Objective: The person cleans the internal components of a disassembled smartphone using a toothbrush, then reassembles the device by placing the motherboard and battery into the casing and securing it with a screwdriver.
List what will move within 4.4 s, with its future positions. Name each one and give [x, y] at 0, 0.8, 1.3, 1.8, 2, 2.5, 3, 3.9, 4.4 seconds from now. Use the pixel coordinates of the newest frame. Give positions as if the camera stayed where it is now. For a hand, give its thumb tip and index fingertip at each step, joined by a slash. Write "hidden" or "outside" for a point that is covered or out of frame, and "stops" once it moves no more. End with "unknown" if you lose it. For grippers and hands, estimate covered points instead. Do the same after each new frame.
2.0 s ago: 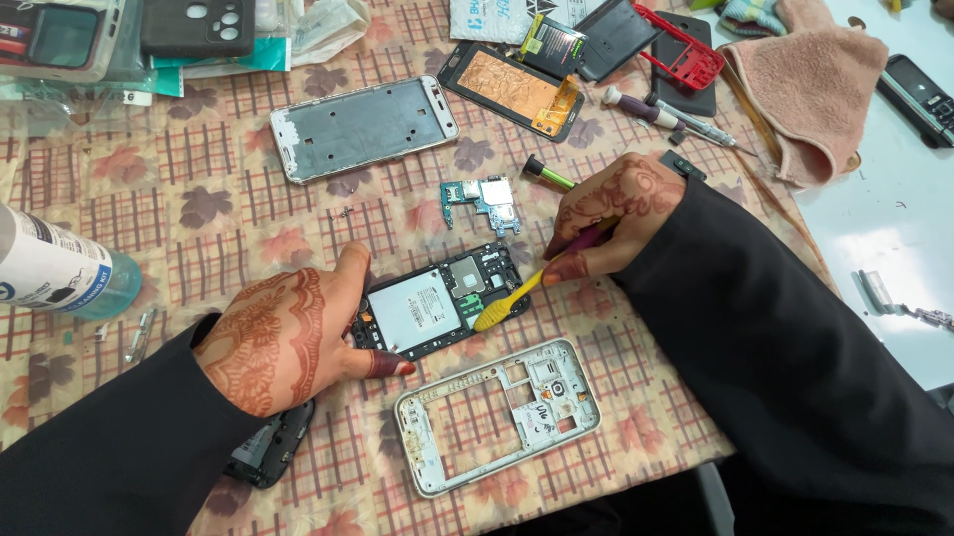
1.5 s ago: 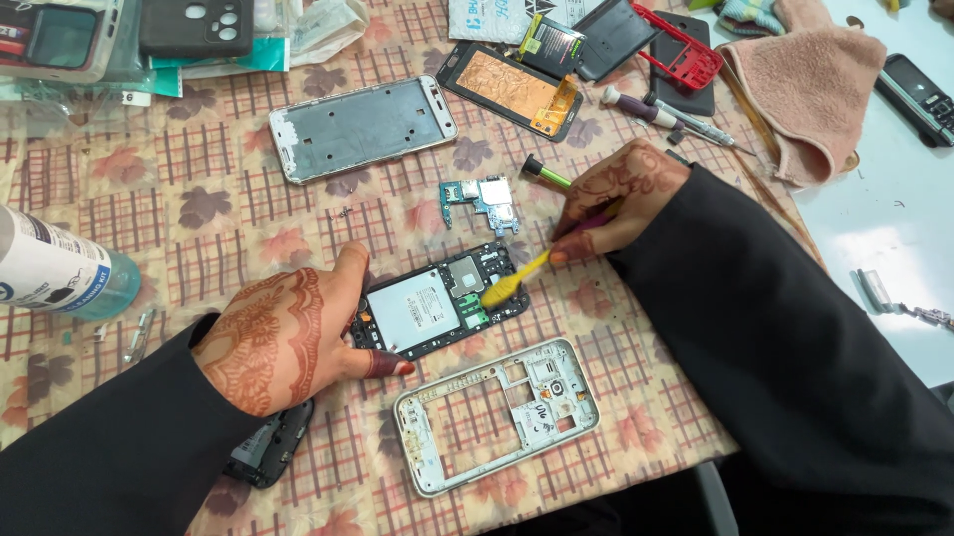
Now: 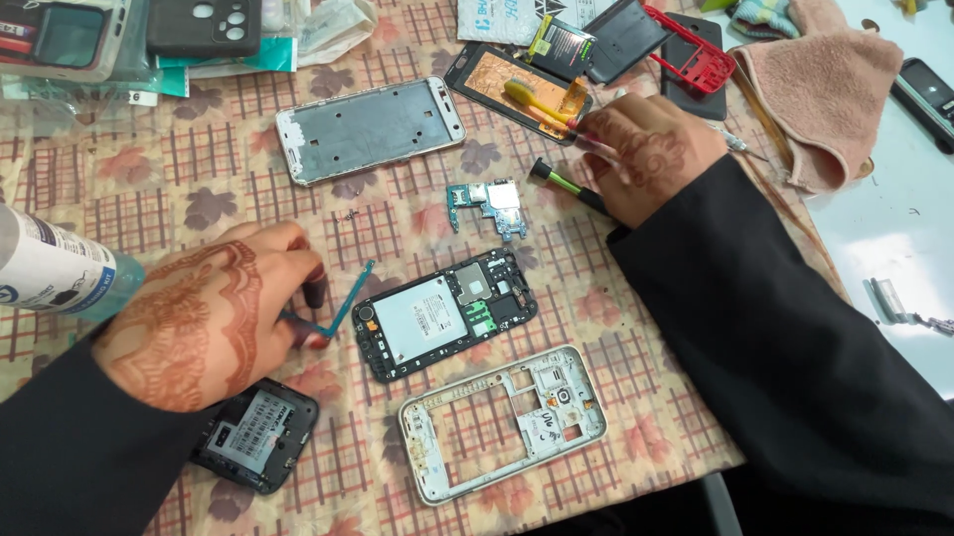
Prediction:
blue phone motherboard with metal shields: [493, 203] [493, 203] [498, 205] [500, 212] [502, 216] [504, 276] [495, 286] [485, 294] [482, 295]
thin L-shaped blue circuit board: [340, 313] [415, 389] [381, 399] [395, 375] stops
left hand: [288, 327]/[310, 261] [344, 361]/[381, 361] [356, 362]/[392, 336] [358, 343]/[381, 293] [362, 341]/[379, 293] [365, 346]/[370, 300] [373, 352]/[361, 313] [377, 354]/[362, 315] [361, 347]/[369, 308]
right hand: [592, 158]/[582, 132] [515, 237]/[493, 187] [523, 245]/[503, 179] [529, 215]/[515, 190] [540, 214]/[520, 183] [520, 324]/[485, 188] [512, 342]/[475, 209] [507, 353]/[463, 225] [502, 351]/[463, 229]

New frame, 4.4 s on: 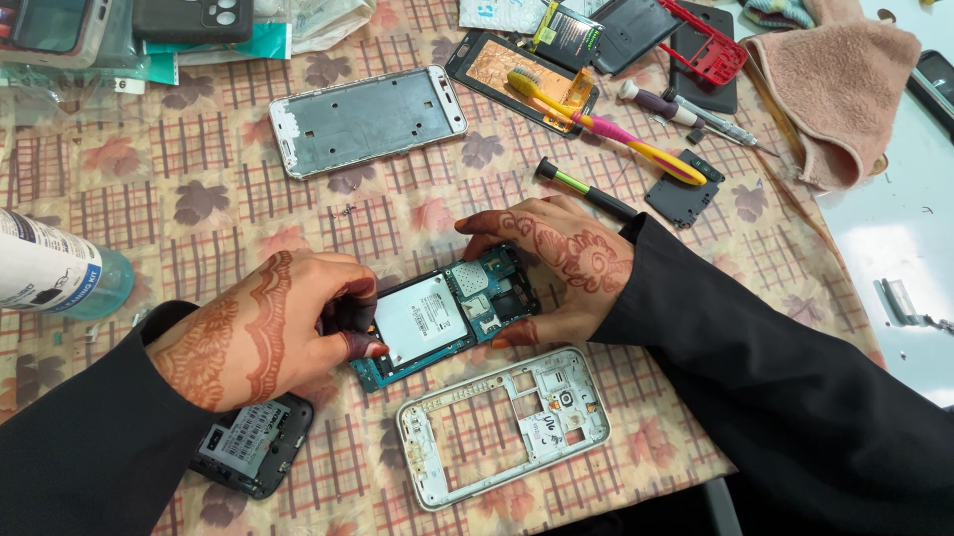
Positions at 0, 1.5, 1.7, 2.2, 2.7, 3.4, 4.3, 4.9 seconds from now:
thin L-shaped blue circuit board: [394, 377] [396, 374] [396, 374] [397, 373] [396, 373] [397, 373] [412, 365] [414, 365]
left hand: [359, 343]/[368, 303] [373, 345]/[366, 304] [377, 345]/[367, 304] [377, 347]/[367, 306] [368, 344]/[372, 299] [357, 338]/[367, 303] [370, 314]/[361, 281] [375, 342]/[361, 282]
right hand: [504, 349]/[465, 223] [539, 314]/[486, 258] [548, 321]/[489, 259] [545, 349]/[481, 247] [541, 355]/[481, 205] [517, 358]/[471, 252] [531, 338]/[485, 243] [530, 337]/[481, 250]

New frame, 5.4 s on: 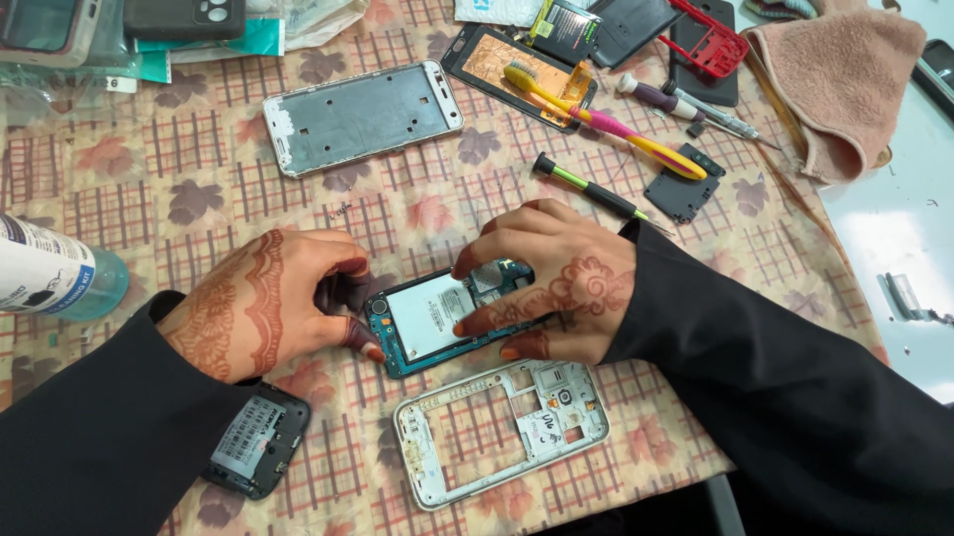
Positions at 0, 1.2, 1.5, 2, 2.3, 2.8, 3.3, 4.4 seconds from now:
blue phone motherboard with metal shields: [499, 280] [489, 296] [488, 294] [490, 296] [491, 296] [502, 300] stops
left hand: [365, 334]/[357, 283] [379, 357]/[364, 285] [348, 321]/[358, 279] [388, 333]/[351, 287] [388, 332]/[348, 288] [392, 338]/[352, 288] [399, 304]/[349, 288] [407, 325]/[350, 290]
right hand: [510, 365]/[462, 341] [489, 341]/[446, 260] [483, 332]/[443, 251] [483, 339]/[441, 255] [485, 335]/[439, 257] [491, 358]/[442, 268] [496, 332]/[442, 262] [501, 332]/[444, 263]

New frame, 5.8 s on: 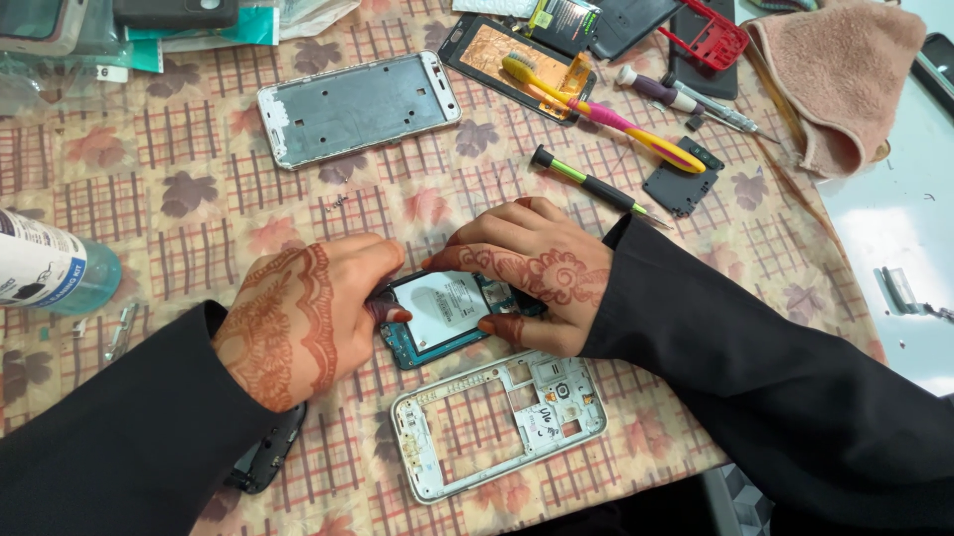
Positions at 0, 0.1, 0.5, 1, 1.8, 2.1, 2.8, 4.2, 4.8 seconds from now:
left hand: [364, 309]/[399, 260] [370, 307]/[398, 272] [379, 309]/[413, 273] [375, 305]/[405, 260] [384, 336]/[398, 296] [383, 333]/[395, 290] [373, 321]/[394, 296] [369, 327]/[394, 293] [363, 324]/[391, 298]
right hand: [500, 330]/[440, 264] [498, 330]/[438, 261] [497, 330]/[436, 264] [499, 329]/[440, 266] [463, 394]/[405, 321] [462, 386]/[406, 293] [489, 354]/[424, 267] [489, 344]/[425, 270] [510, 340]/[436, 281]

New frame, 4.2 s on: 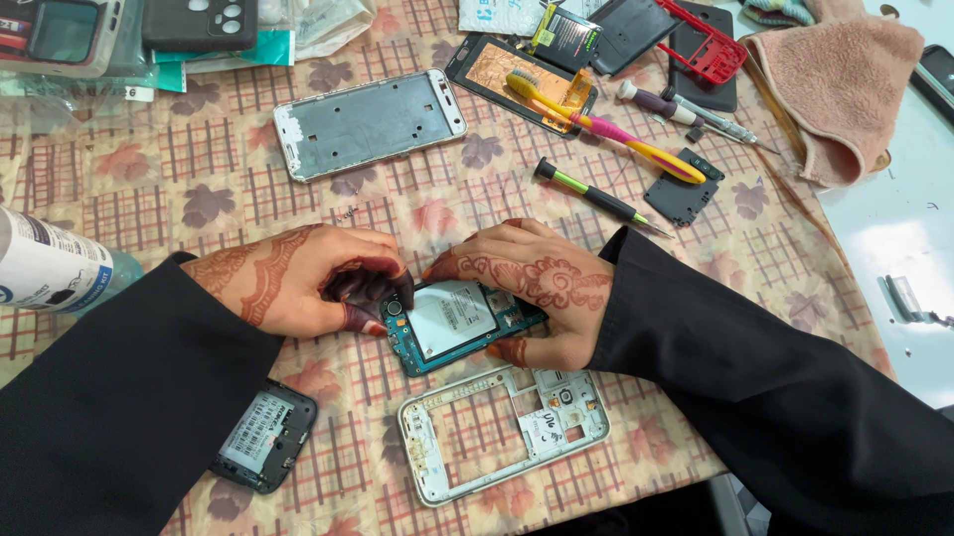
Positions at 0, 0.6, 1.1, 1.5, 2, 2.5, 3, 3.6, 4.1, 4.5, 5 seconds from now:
left hand: [378, 334]/[403, 302] [372, 332]/[400, 307] [373, 330]/[403, 305] [375, 337]/[405, 302] [375, 347]/[406, 303] [381, 358]/[403, 305] [380, 350]/[402, 302] [385, 352]/[406, 301] [390, 356]/[413, 289] [428, 415]/[466, 347] [421, 407]/[482, 349]
right hand: [496, 352]/[434, 279] [517, 349]/[445, 291] [522, 345]/[446, 293] [506, 339]/[447, 287] [502, 314]/[447, 272] [501, 322]/[447, 269] [499, 339]/[444, 273] [504, 315]/[454, 278] [505, 339]/[450, 275] [500, 332]/[453, 271] [532, 348]/[461, 267]

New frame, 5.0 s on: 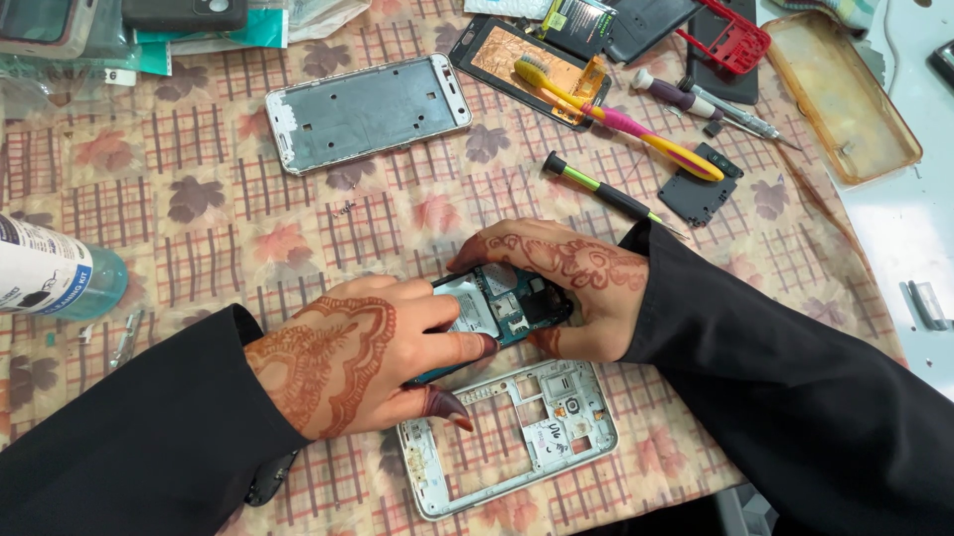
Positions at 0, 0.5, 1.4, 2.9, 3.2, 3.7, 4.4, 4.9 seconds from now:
black phone chassis with white label: [479, 310] [472, 312] [482, 328] stops
left hand: [422, 407]/[485, 348] [426, 417]/[483, 362] [400, 465]/[392, 423] [402, 466]/[401, 421] [393, 464]/[395, 420] [402, 454]/[400, 416] [396, 457]/[386, 416] [400, 460]/[388, 428]
right hand: [536, 348]/[464, 265] [503, 351]/[451, 269] [519, 374]/[416, 335] [538, 372]/[418, 335] [536, 374]/[419, 334] [536, 383]/[414, 331] [460, 387]/[415, 337] [463, 383]/[403, 338]

